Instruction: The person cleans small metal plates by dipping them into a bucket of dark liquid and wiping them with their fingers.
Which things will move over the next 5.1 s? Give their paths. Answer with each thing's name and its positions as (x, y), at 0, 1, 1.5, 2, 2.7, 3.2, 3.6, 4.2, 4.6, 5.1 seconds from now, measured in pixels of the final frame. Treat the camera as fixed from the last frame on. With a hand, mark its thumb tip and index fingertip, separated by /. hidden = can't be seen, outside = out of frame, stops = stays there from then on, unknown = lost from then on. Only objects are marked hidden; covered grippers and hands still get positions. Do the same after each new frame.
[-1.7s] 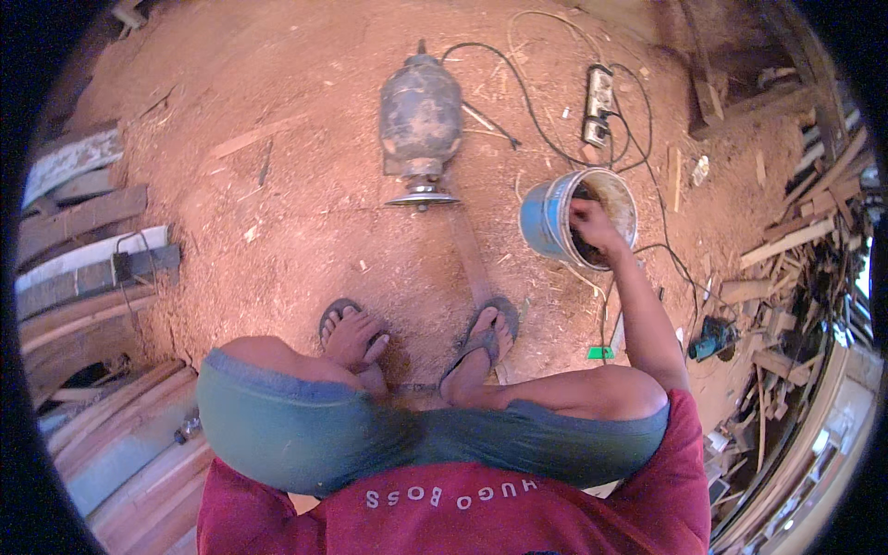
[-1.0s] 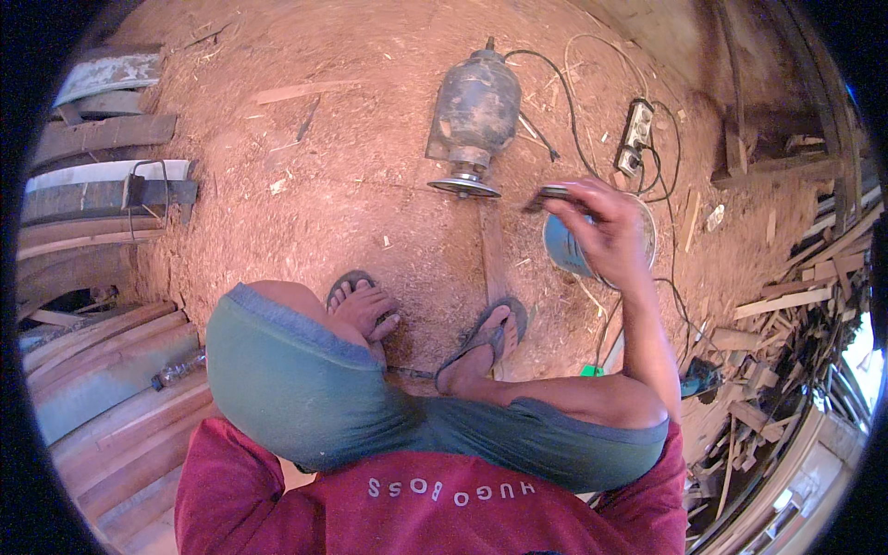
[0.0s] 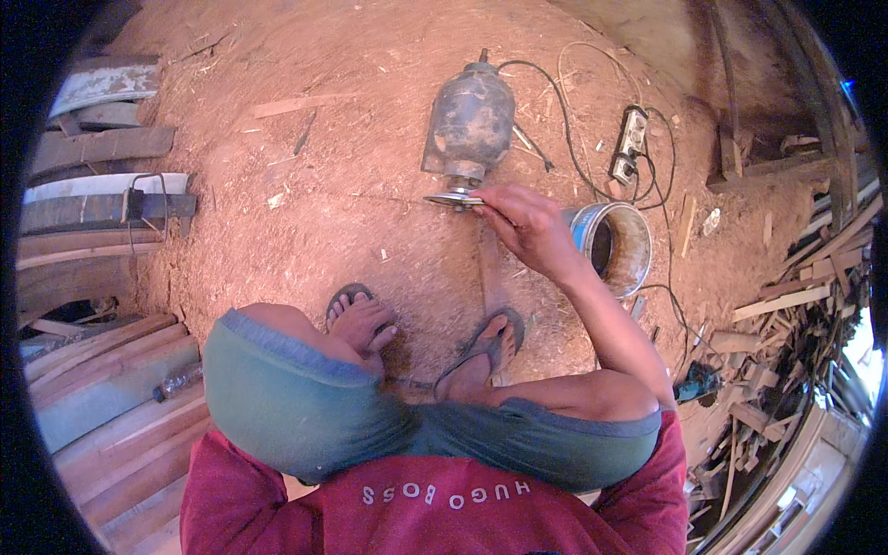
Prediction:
small slotted metal blade: (468, 201) (606, 233) (579, 239) (573, 235) (658, 249) (776, 132) hidden hidden hidden hidden
left hand: (394, 333)/(394, 320) (387, 327)/(386, 316) (392, 328)/(394, 318) (388, 327)/(390, 317) (406, 233)/(413, 218) (768, 107)/(761, 103) unknown
right hand: (487, 211)/(481, 196) (610, 229)/(607, 224) (586, 237)/(584, 224) (573, 231)/(572, 221) (666, 264)/(662, 253) (783, 175)/(777, 152) unknown

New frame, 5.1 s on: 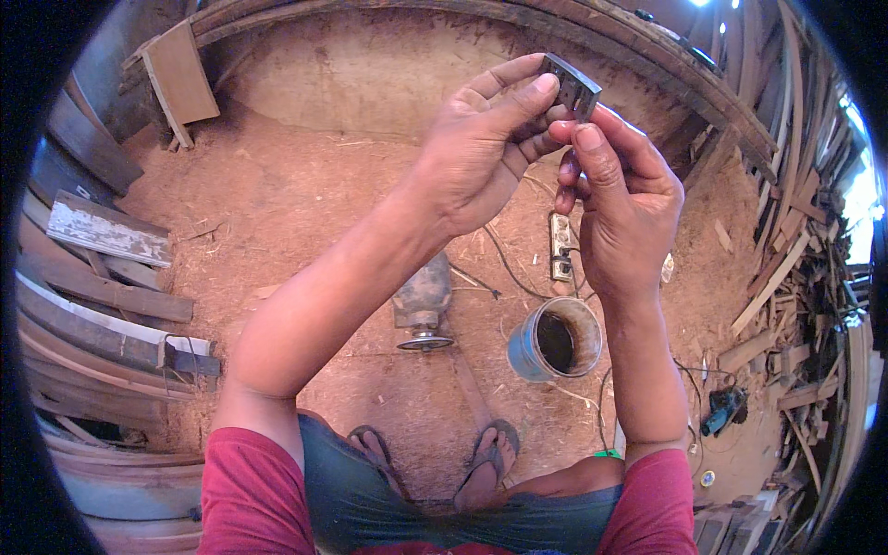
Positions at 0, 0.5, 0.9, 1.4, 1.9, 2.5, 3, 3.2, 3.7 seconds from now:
small slotted metal blade: (570, 90) (586, 93) (576, 92) (567, 93) (563, 93) (612, 105) (623, 118) (626, 117) (632, 120)
left hand: (538, 78)/(552, 69) (554, 86)/(563, 70) (547, 81)/(555, 66) (539, 87)/(547, 70) (536, 87)/(544, 70) (611, 132)/(599, 102) (617, 157)/(615, 119) (620, 159)/(620, 120) (625, 165)/(627, 126)

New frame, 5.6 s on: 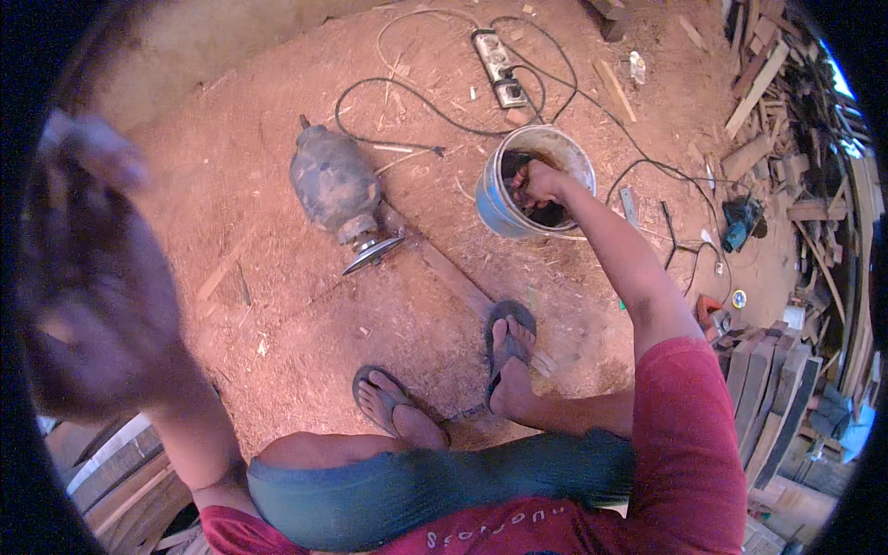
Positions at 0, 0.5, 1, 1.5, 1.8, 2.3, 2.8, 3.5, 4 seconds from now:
small slotted metal blade: (518, 187) (549, 176) (372, 250) (438, 222) (429, 275) (401, 278) (386, 261) stops
right hand: (534, 203)/(528, 188) (549, 177)/(550, 170) (395, 250)/(391, 238) (441, 227)/(449, 199) (446, 271)/(448, 256) (420, 274)/(417, 263) (406, 266)/(408, 259) stops

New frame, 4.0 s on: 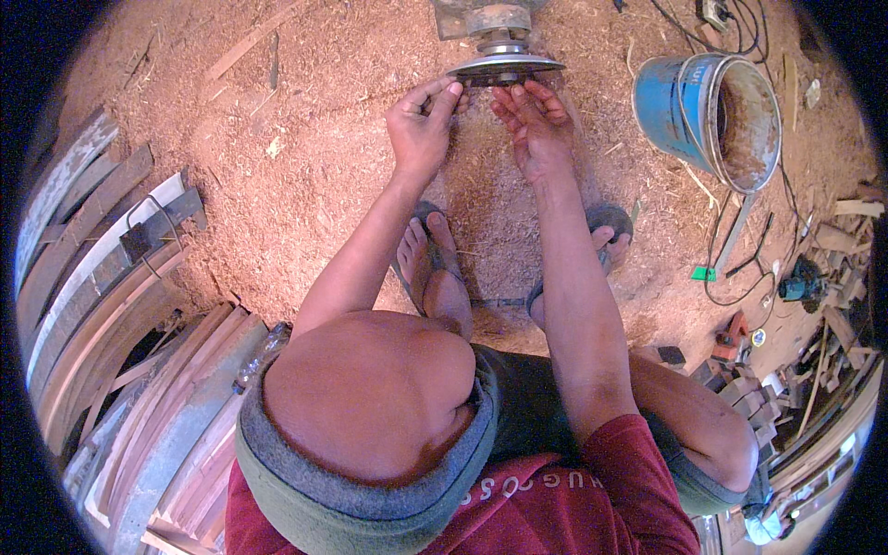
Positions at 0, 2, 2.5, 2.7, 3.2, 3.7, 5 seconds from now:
small slotted metal blade: (493, 79) (492, 79) (491, 79) (490, 79) (489, 78) (486, 79) (474, 80)
left hand: (456, 88)/(455, 82) (452, 86)/(452, 83) (450, 86)/(448, 83) (447, 86)/(447, 84) (442, 86)/(443, 85) (438, 88)/(437, 86) (427, 90)/(425, 86)
right hand: (519, 95)/(525, 84) (515, 93)/(523, 83) (512, 91)/(519, 83) (509, 93)/(518, 84) (507, 91)/(512, 83) (499, 93)/(510, 85) (491, 92)/(498, 82)

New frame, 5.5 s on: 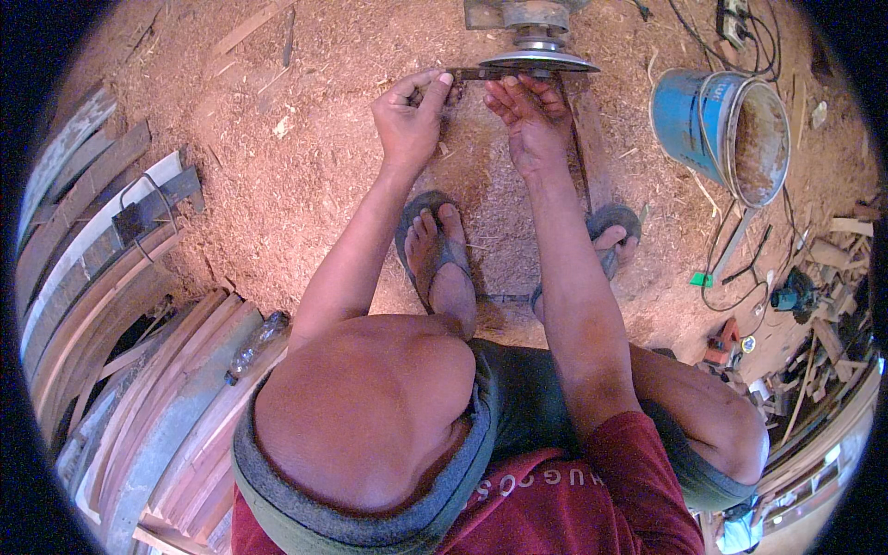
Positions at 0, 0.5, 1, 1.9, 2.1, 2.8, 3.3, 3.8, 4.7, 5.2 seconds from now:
small slotted metal blade: (495, 74) (490, 73) (484, 72) (477, 72) (476, 72) (469, 73) (467, 74) (358, 96) (518, 81) (517, 75)
left hand: (447, 79)/(445, 75) (441, 79)/(440, 75) (435, 78)/(434, 76) (429, 80)/(427, 77) (426, 80)/(425, 77) (422, 82)/(421, 77) (420, 83)/(420, 80) (325, 98)/(321, 80) (475, 90)/(470, 84) (478, 78)/(478, 75)
right hand: (511, 87)/(518, 76) (507, 86)/(514, 77) (503, 84)/(508, 77) (495, 84)/(503, 75) (493, 84)/(501, 75) (488, 84)/(496, 75) (484, 83)/(492, 73) (406, 107)/(404, 97) (534, 102)/(539, 91) (539, 92)/(544, 82)

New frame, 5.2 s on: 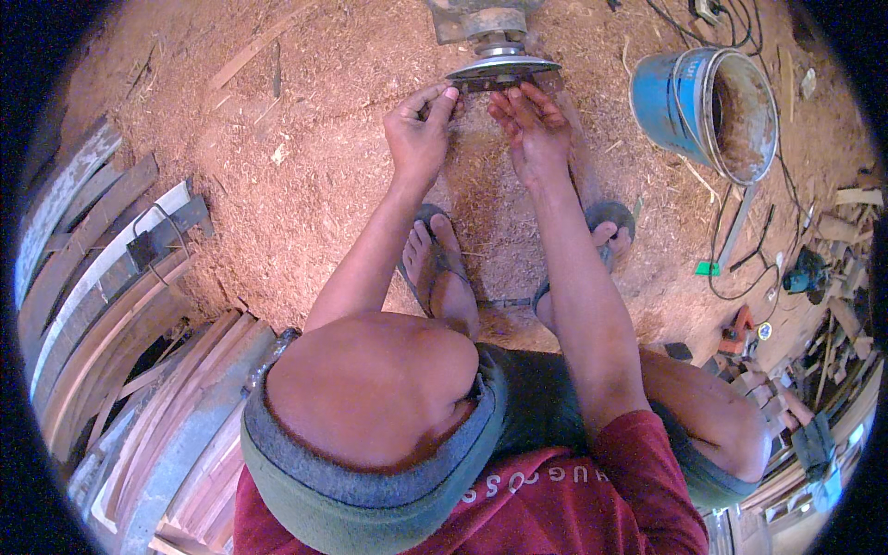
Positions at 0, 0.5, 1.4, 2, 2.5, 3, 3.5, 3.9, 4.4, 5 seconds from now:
small slotted metal blade: (491, 83) (488, 82) (492, 80) (489, 81) (486, 82) (480, 83) (472, 84) (467, 84) (458, 84) (448, 85)
left hand: (452, 91)/(453, 88) (450, 92)/(448, 88) (455, 89)/(452, 85) (447, 90)/(445, 86) (441, 90)/(440, 88) (434, 92)/(433, 89) (426, 93)/(425, 91) (420, 94)/(419, 91) (410, 96)/(410, 93) (403, 99)/(403, 96)
right hand: (514, 97)/(519, 86) (512, 95)/(519, 85) (515, 95)/(521, 85) (510, 96)/(516, 84) (504, 95)/(510, 85) (497, 95)/(503, 87) (490, 94)/(495, 86) (485, 93)/(490, 84) (477, 93)/(482, 84) (469, 95)/(474, 84)

